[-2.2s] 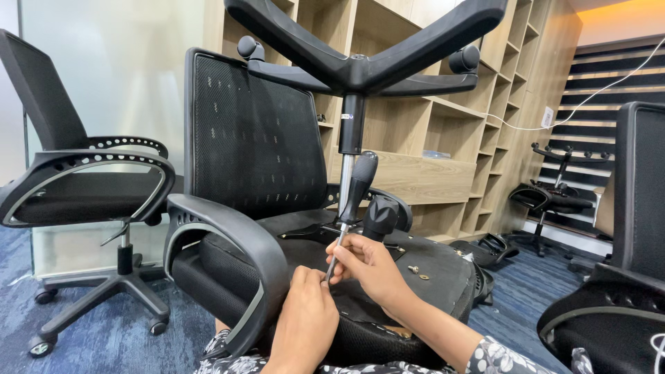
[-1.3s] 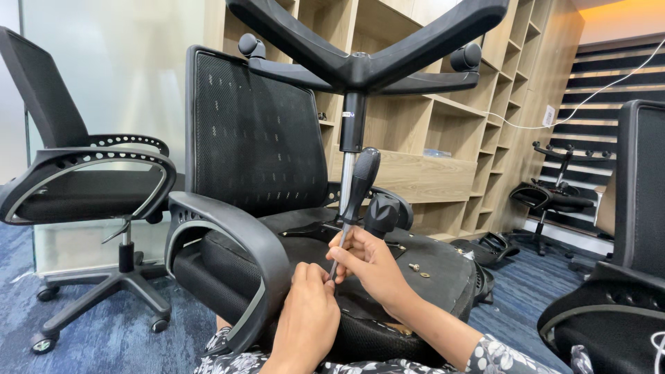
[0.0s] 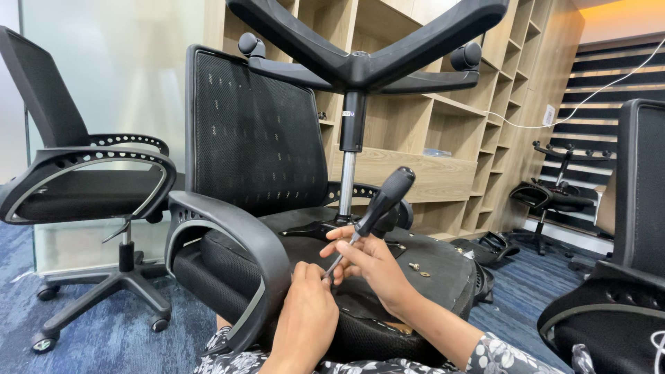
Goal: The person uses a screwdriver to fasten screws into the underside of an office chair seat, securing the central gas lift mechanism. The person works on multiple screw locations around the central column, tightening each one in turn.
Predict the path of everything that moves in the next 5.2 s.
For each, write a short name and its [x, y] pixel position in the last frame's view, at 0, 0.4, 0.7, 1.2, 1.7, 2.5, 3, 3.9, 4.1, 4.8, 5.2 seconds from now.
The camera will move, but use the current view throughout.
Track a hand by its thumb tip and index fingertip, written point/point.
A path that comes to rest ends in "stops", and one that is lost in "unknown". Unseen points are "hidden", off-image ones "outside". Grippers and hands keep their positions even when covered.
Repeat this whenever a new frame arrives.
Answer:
black-handled screwdriver: [368, 221] [365, 214] [364, 215] [366, 221] [364, 217] [368, 217] [360, 214] [353, 210] [351, 210] [354, 211] [364, 215]
right hand: [341, 244]/[330, 238] [342, 239]/[340, 249] [339, 242]/[338, 254] [336, 249]/[328, 253] [341, 241]/[338, 248] [342, 241]/[338, 247] [338, 242]/[337, 249] [333, 251]/[339, 258] [332, 250]/[331, 256] [331, 254]/[332, 262] [331, 251]/[334, 261]

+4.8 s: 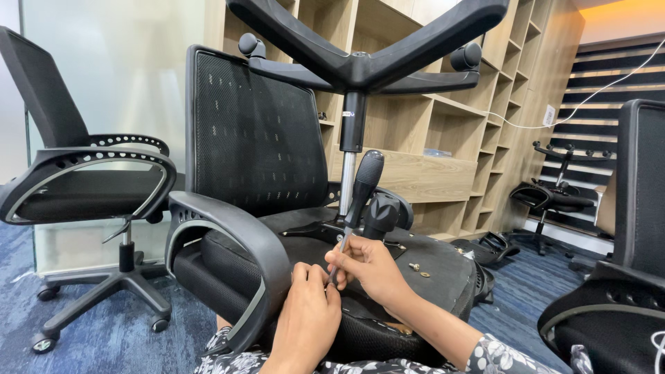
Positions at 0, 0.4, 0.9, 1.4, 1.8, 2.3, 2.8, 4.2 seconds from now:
black-handled screwdriver: [354, 211] [364, 215] [356, 210] [353, 211] [345, 208] [339, 208] [335, 206] [317, 218]

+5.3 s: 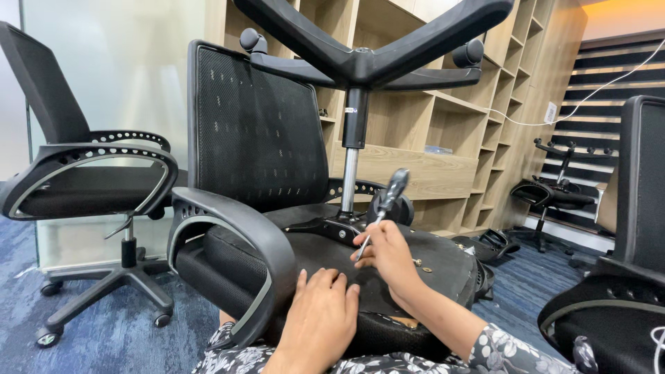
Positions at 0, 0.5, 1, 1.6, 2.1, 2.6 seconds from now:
black-handled screwdriver: [382, 211] [430, 211] [435, 217] [484, 197] [471, 206] [416, 231]
left hand: [354, 289]/[344, 284] [379, 299]/[349, 274] [377, 284]/[353, 271] [335, 266]/[339, 257] [331, 267]/[340, 250] [345, 270]/[347, 263]
right hand: [372, 225]/[368, 232] [399, 219]/[395, 221] [414, 220]/[409, 226] [452, 206]/[447, 209] [456, 221]/[450, 219] [417, 264]/[409, 257]

